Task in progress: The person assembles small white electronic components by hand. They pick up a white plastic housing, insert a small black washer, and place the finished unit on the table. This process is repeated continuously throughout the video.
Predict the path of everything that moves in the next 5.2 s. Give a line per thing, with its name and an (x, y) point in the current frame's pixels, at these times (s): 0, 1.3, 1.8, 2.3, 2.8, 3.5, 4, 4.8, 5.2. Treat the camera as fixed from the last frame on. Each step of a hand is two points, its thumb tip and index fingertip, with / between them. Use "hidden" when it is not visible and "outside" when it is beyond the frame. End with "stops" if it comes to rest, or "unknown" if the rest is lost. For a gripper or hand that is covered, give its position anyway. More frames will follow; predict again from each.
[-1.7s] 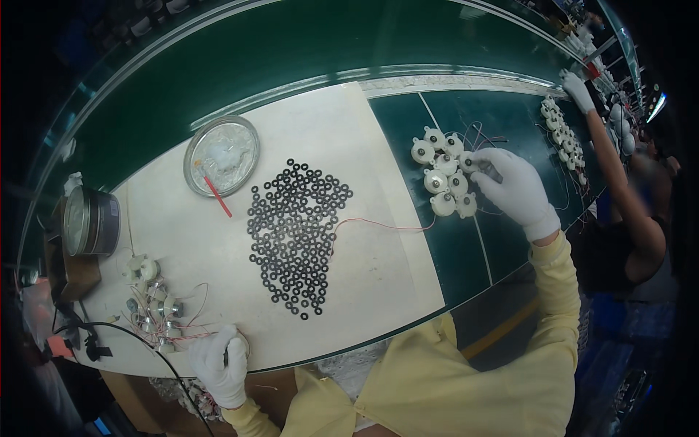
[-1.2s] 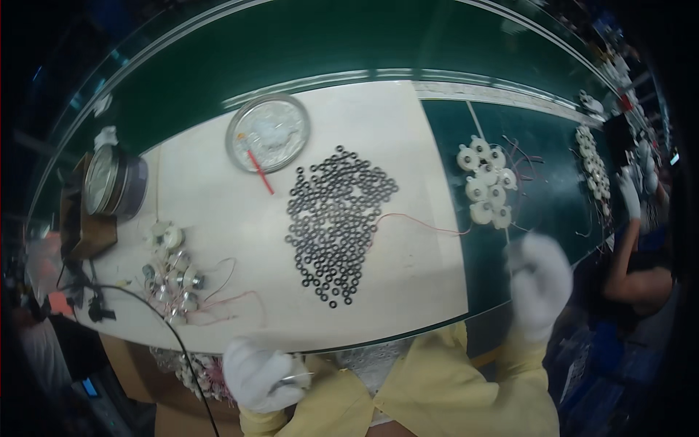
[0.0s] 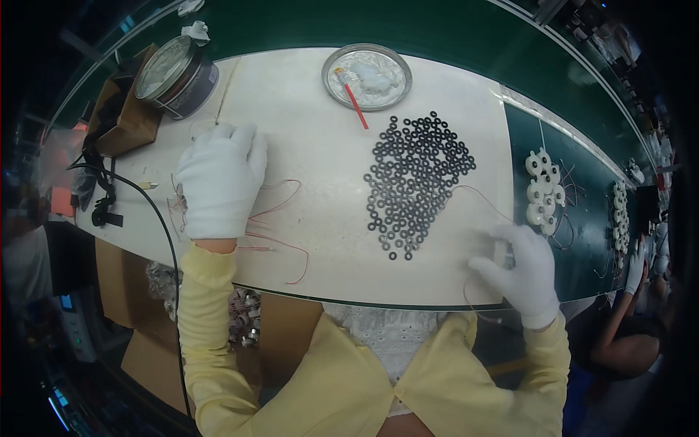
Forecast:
white motor housing with wires: (503, 253) hidden (484, 317) (508, 305) (492, 287) (462, 264) (454, 271) (465, 281) (459, 285)
white motor housing with wires: hidden (298, 183) (298, 185) (297, 186) (297, 186) (297, 186) (297, 186) (324, 210) (324, 210)
small black washer: hidden (437, 305) (437, 305) (437, 305) (437, 305) (437, 305) (445, 292) (456, 273) (455, 273)
left hand: (254, 141)/(246, 130) (294, 191)/(294, 159) (322, 227)/(320, 192) (419, 315)/(436, 269) (419, 323)/(435, 274) (409, 323)/(419, 297) (275, 185)/(274, 148) (318, 222)/(318, 184) (312, 221)/(314, 182)
right hand: (470, 268)/(492, 231) (573, 318)/(549, 310) (486, 321)/(486, 304) (508, 310)/(510, 289) (501, 286)/(490, 273) (466, 264)/(463, 246) (450, 279)/(455, 254) (462, 287)/(467, 260) (454, 292)/(465, 272)

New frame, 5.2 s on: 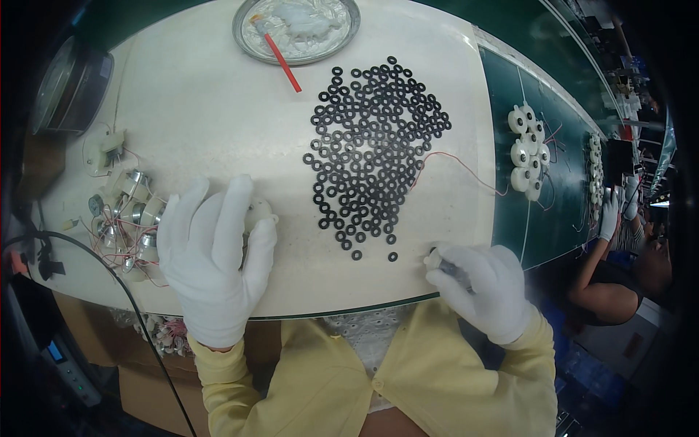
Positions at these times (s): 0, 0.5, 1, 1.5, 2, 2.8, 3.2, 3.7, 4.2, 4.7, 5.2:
white motor housing with wires: (437, 262) (427, 267) (446, 246) (443, 252) (430, 259) (466, 238) (460, 238) (460, 234) (488, 228) (533, 176) (544, 178)
white motor housing with wires: (258, 216) (259, 215) (260, 216) (259, 218) (259, 219) (258, 218) (256, 216) (258, 215) (257, 219) (255, 220) (246, 257)
small black washer: (431, 251) (431, 250) (431, 249) (432, 249) (448, 246) (468, 242) (475, 240) (484, 237) (493, 234) (536, 180) (551, 187)
left hand: (249, 223)/(239, 176) (256, 221)/(241, 178) (255, 220)/(242, 176) (251, 220)/(243, 177) (255, 221)/(245, 178) (247, 218)/(241, 177) (251, 220)/(237, 176) (248, 213)/(239, 175) (251, 213)/(239, 178) (248, 216)/(236, 179) (260, 253)/(234, 212)
right hand: (434, 274)/(445, 253) (426, 276)/(438, 254) (457, 244)/(441, 231) (446, 257)/(445, 233) (420, 263)/(434, 249) (492, 223)/(493, 209) (469, 254)/(475, 241) (454, 249)/(463, 236) (476, 240)/(496, 205) (533, 195)/(540, 165) (549, 206)/(567, 184)

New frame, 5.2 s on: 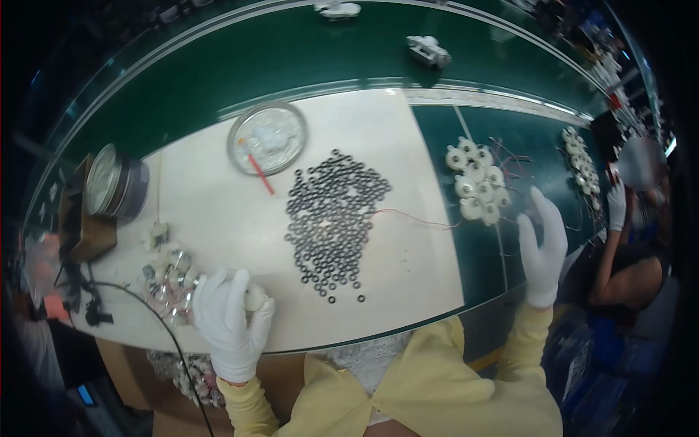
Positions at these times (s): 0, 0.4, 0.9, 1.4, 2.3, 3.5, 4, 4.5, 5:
white motor housing with wires: (255, 298) (314, 345) (449, 300) (422, 274) (419, 275) (397, 286) (382, 292) (421, 269) (451, 236)
white motor housing with wires: hidden hidden hidden (204, 271) (254, 299) (257, 297) (257, 297) (255, 300) (250, 299)
left hand: (270, 302)/(247, 271) (343, 352)/(301, 295) (294, 333)/(270, 292) (209, 273)/(196, 254) (263, 301)/(242, 281) (260, 303)/(243, 279) (260, 302)/(243, 279) (265, 301)/(242, 280) (250, 299)/(238, 280)
right hand: (518, 223)/(529, 195) (325, 373)/(313, 321) (468, 314)/(399, 261) (439, 290)/(414, 259) (424, 263)/(407, 258) (403, 295)/(385, 273) (400, 298)/(377, 289) (437, 272)/(422, 266) (466, 263)/(451, 254)

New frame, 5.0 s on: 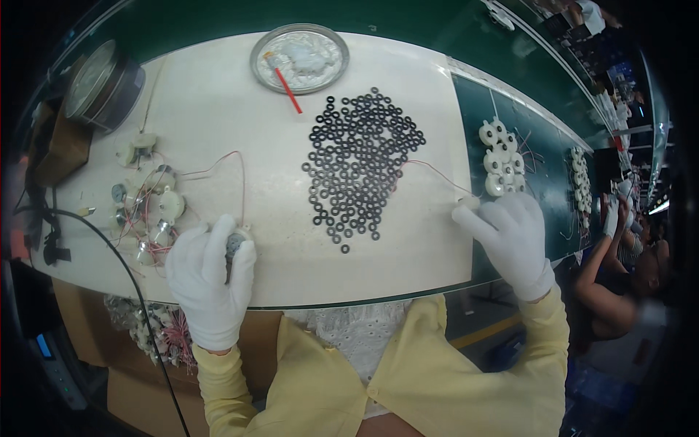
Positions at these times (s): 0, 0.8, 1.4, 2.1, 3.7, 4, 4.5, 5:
white motor housing with wires: (467, 206) (472, 258) (513, 213) (520, 206) stops
white motor housing with wires: (237, 244) (224, 248) (216, 250) (217, 251) (472, 256) (454, 255) (420, 285) (454, 243)
left hand: (236, 244)/(227, 218) (222, 248)/(215, 220) (215, 248)/(205, 223) (216, 253)/(206, 225) (157, 171)/(131, 145) (158, 140)/(140, 114) (182, 189)/(171, 178) (190, 205)/(171, 186)
right hand: (478, 237)/(466, 224) (460, 268)/(470, 235) (510, 228)/(517, 213) (515, 224)/(520, 220) (494, 219)/(463, 224) (477, 229)/(447, 183) (433, 252)/(381, 207) (455, 252)/(446, 211)

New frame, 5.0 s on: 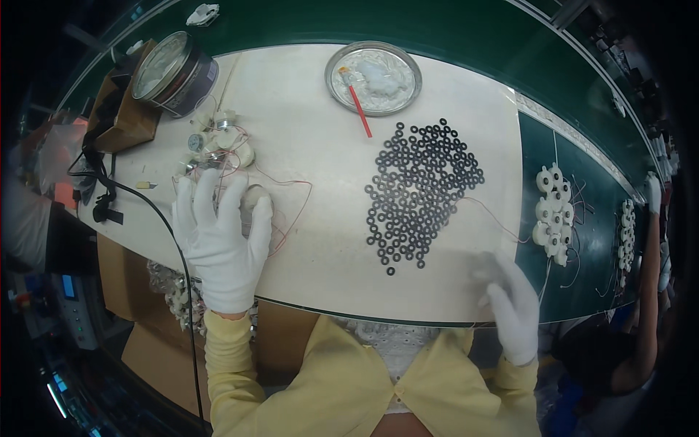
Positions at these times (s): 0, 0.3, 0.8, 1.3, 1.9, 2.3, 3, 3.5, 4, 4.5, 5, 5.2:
white motor housing with wires: (490, 282) (488, 281) (485, 280) (471, 280) (477, 257) (476, 258) (442, 274) (443, 288) (434, 296) (467, 260) (468, 264) (483, 289)
white motor housing with wires: hidden hidden hidden (257, 223) (291, 247) (292, 247) (292, 248) (293, 249) (289, 251) (283, 253) (273, 248) (266, 248)
small black washer: (421, 264) (421, 264) (421, 264) (421, 264) (421, 264) (421, 264) (423, 265) (431, 278) (449, 268) (463, 259) (468, 259) (484, 287)
left hand: (253, 200)/(237, 180) (256, 197)/(241, 163) (248, 186)/(235, 169) (282, 236)/(272, 203) (299, 247)/(291, 213) (300, 247)/(293, 214) unknown
right hand: (490, 290)/(491, 249) (461, 290)/(462, 251) (472, 286)/(485, 261) (477, 273)/(463, 258) (499, 282)/(493, 244) (467, 276)/(476, 248) (437, 288)/(440, 259) (437, 296)/(442, 275) (429, 300)/(438, 281) (501, 269)/(504, 250) (461, 274)/(477, 244) (482, 288)/(493, 273)

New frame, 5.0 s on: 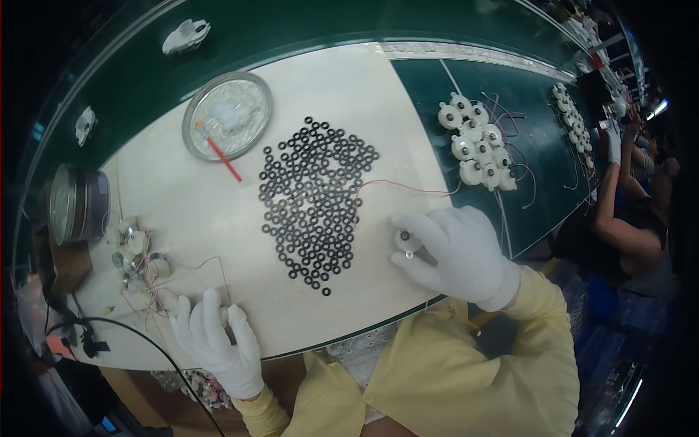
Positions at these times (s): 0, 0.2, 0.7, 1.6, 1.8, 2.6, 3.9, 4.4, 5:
white motor housing with wires: (407, 240) (437, 254) (495, 204) (496, 196) stops
white motor housing with wires: (225, 317) (220, 319) (215, 318) (207, 337) (207, 336) (225, 354) hidden (466, 274) hidden
bunch of white motors with tangled wires: (139, 262) (139, 262) (139, 262) (139, 262) (139, 262) hidden (147, 255) (163, 275) (164, 290)
small black washer: (405, 235) (438, 252) (495, 200) (495, 192) stops
left hand: (226, 311)/(207, 292) (223, 313)/(204, 293) (216, 312)/(196, 294) (201, 324)/(186, 306) (203, 322)/(188, 304) (222, 336)/(209, 320) (133, 215)/(136, 200) (154, 264)/(140, 246) (234, 251)/(225, 234)
right hand: (404, 254)/(403, 220) (436, 255)/(438, 236) (491, 227)/(500, 207) (543, 215)/(549, 199) (515, 205)/(524, 188) (576, 242)/(584, 235) (487, 251)/(476, 311) (473, 229)/(459, 277) (531, 284)/(518, 281)

